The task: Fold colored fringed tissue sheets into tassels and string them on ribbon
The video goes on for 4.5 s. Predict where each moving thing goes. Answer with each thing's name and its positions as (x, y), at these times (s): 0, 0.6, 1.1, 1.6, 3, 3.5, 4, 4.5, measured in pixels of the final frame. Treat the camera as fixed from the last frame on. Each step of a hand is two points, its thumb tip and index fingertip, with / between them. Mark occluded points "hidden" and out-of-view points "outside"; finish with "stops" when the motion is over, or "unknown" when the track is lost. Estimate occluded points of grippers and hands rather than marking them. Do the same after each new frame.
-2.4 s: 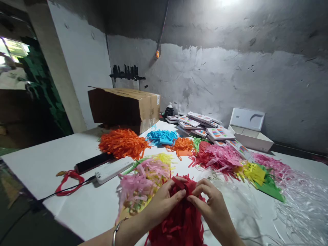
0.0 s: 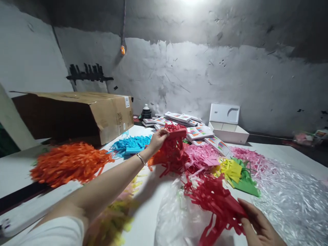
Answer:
folded stack of red fringed tissue: (173, 145) (178, 154) stops
red fringed tissue sheet: (218, 204) (190, 243) outside outside outside outside outside outside
left hand: (170, 132)/(170, 129) (183, 220)/(189, 223) outside unknown
right hand: (241, 214)/(239, 200) (204, 238)/(194, 224) outside outside outside outside outside outside

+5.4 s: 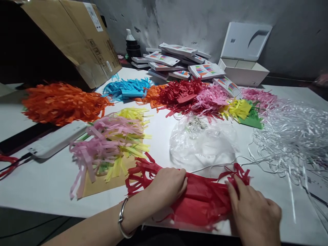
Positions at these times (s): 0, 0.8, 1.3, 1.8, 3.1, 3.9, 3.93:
red fringed tissue sheet: (197, 188) (193, 186) (190, 187) (187, 184) (188, 189) stops
left hand: (183, 178)/(180, 185) (189, 193)/(190, 192) (178, 182)/(177, 188) (179, 181)/(177, 183) (183, 191)/(180, 194) (177, 192)/(177, 192) (176, 191)/(177, 191)
right hand: (231, 182)/(234, 176) (197, 196)/(192, 190) (205, 188)/(201, 193) (199, 192)/(191, 191) (195, 193)/(191, 197) (204, 192)/(200, 195) (204, 191)/(200, 195)

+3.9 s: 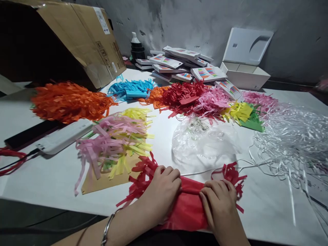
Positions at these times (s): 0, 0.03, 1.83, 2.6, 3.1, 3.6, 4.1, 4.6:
red fringed tissue sheet: (191, 189) (191, 189) (199, 187) (198, 191) (192, 188) (207, 163) (208, 169) (206, 169)
left hand: (178, 191)/(178, 191) (177, 190)/(178, 190) (190, 197)/(193, 208) (214, 210)/(206, 213) (197, 203)/(197, 209) (182, 174)/(191, 180) (198, 146)/(202, 149) (198, 146)/(201, 149)
right hand: (205, 192)/(201, 195) (205, 191)/(201, 195) (256, 245)/(244, 205) (210, 203)/(208, 194) unknown

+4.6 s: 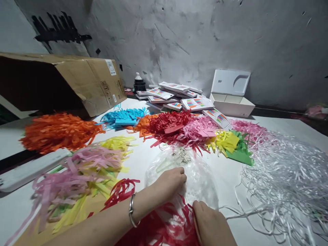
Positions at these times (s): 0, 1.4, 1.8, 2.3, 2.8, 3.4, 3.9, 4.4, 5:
red fringed tissue sheet: (186, 220) (187, 222) (188, 223) (188, 224) (202, 235) outside outside (134, 221) (88, 175)
red fringed tissue sheet: (149, 227) (149, 227) (149, 227) (149, 227) (149, 227) (149, 227) (149, 227) (149, 227) (128, 240)
left hand: (178, 185)/(182, 189) (174, 187)/(180, 187) (180, 214)/(184, 203) (189, 199)/(192, 203) (182, 210)/(180, 206) outside outside (26, 219)/(41, 216) outside/(131, 224)
right hand: (202, 214)/(194, 217) (202, 215)/(196, 220) (200, 215)/(195, 219) (201, 215)/(194, 217) (203, 211)/(196, 209) outside outside outside/(134, 238) outside/(131, 236)

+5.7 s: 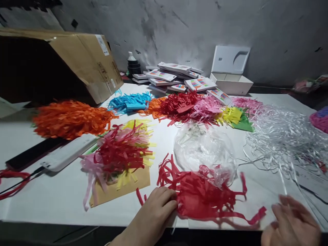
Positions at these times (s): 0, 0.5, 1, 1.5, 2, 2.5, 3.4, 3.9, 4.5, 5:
red fringed tissue sheet: (195, 198) (187, 192) (194, 199) (192, 197) (191, 199) (194, 197) (192, 194) (194, 191) (192, 197) (189, 195)
left hand: (168, 205)/(178, 209) (174, 209)/(178, 215) (168, 207)/(178, 217) (192, 212)/(191, 191) (195, 227)/(196, 217) (192, 202)/(189, 186) (182, 182)/(183, 188) (181, 180)/(182, 185) (182, 196)/(185, 202) (180, 184)/(179, 190)
right hand: (270, 202)/(281, 195) (190, 200)/(191, 183) (233, 202)/(230, 190) (199, 224)/(192, 209) (205, 225)/(195, 216) (205, 213)/(199, 212) (205, 185)/(203, 184) (199, 201)/(195, 196) (203, 199)/(200, 204) (200, 194)/(197, 190)

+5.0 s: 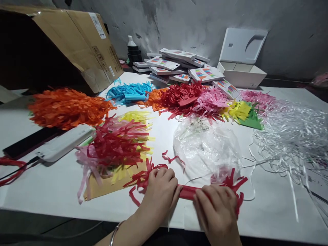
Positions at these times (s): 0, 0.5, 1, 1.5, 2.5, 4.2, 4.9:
red fringed tissue sheet: (187, 193) (185, 198) (187, 199) (184, 198) (190, 199) (213, 210) (219, 181)
left hand: (178, 182)/(176, 188) (182, 197)/(181, 204) (173, 193)/(174, 198) (180, 196)/(181, 202) (181, 199)/(182, 204) (198, 172)/(199, 172) (202, 149)/(207, 149)
right hand: (198, 196)/(195, 191) (190, 203)/(186, 207) (202, 194)/(200, 198) (191, 200)/(186, 203) (202, 195)/(200, 202) (217, 207)/(219, 218) (213, 157)/(214, 166)

